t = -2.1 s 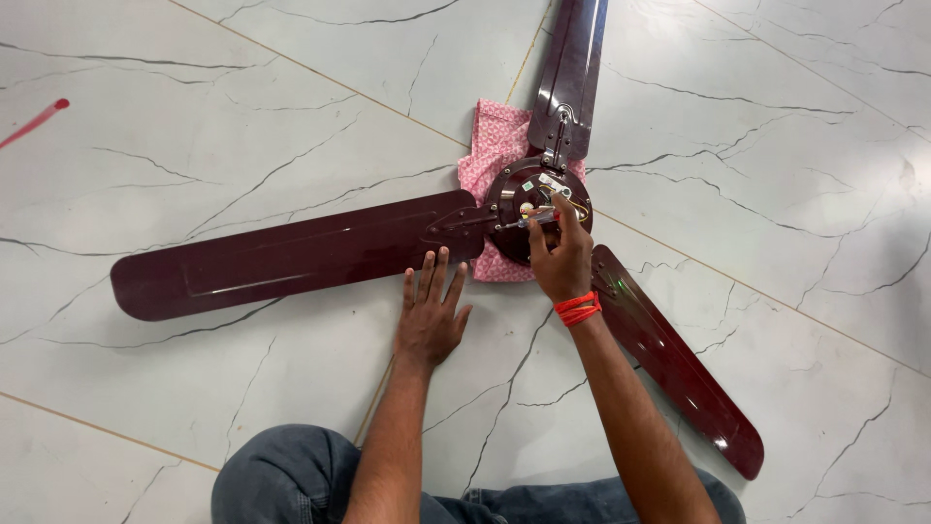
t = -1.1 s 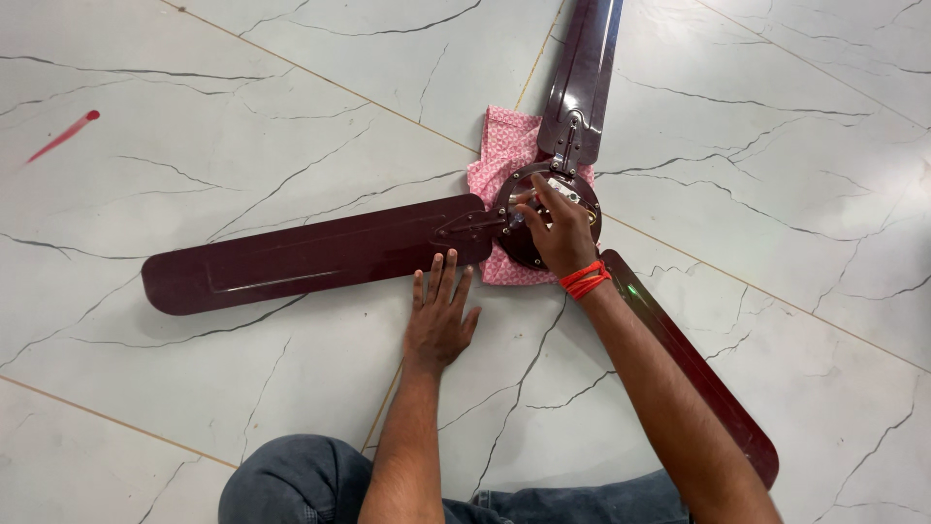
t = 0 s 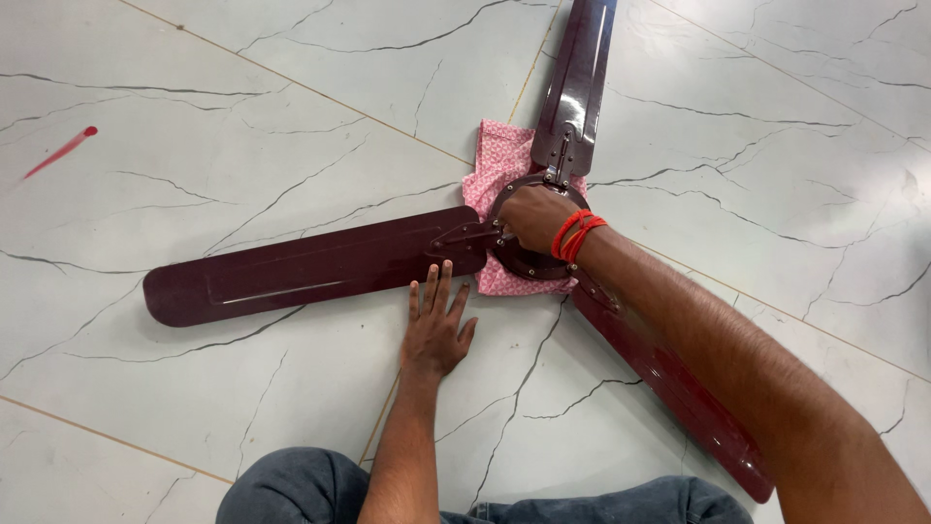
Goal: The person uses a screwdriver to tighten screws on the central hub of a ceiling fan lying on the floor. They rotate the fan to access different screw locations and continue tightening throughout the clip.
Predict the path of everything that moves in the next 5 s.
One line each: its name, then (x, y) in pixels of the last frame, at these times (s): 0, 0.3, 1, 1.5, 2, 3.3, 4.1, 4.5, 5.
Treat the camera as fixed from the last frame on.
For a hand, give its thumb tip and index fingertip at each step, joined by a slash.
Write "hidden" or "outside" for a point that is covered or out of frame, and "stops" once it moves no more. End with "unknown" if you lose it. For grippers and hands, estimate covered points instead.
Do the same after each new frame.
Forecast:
right hand: (516, 225)/(512, 227) (517, 226)/(519, 228) (524, 232)/(531, 227) (522, 231)/(529, 233) (517, 242)/(534, 242) (525, 237)/(526, 233) (531, 229)/(539, 231) (521, 236)/(541, 227) (520, 238)/(537, 234)

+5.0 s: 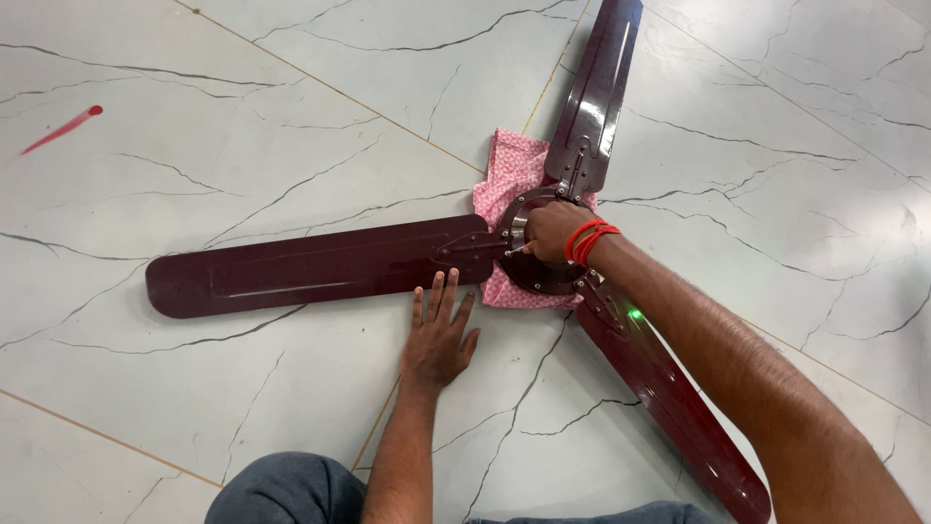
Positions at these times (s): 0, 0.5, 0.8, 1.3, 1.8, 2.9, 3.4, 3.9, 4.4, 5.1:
right hand: (526, 251)/(543, 248) (528, 252)/(547, 247) (528, 249)/(540, 239) (535, 250)/(546, 251) (531, 250)/(532, 248) (536, 248)/(535, 247) (536, 256)/(548, 253) (539, 250)/(548, 254) (533, 254)/(548, 255) (540, 253)/(557, 266)

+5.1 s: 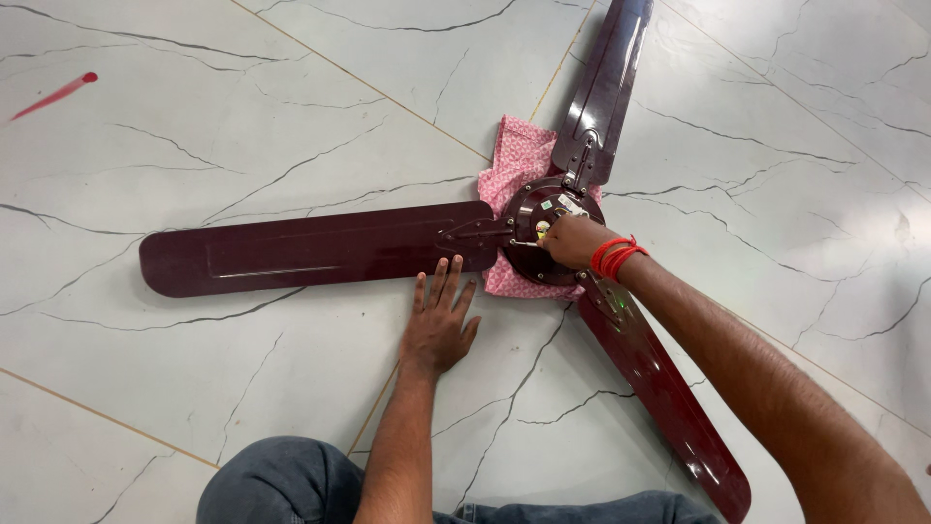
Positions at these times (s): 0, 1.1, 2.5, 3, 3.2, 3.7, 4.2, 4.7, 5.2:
right hand: (542, 243)/(558, 256) (535, 245)/(554, 247) (537, 232)/(550, 228) (539, 239)/(557, 244) (542, 234)/(560, 244) (543, 235)/(553, 240) (542, 235)/(548, 240) (539, 236)/(555, 236) (542, 227)/(549, 230)

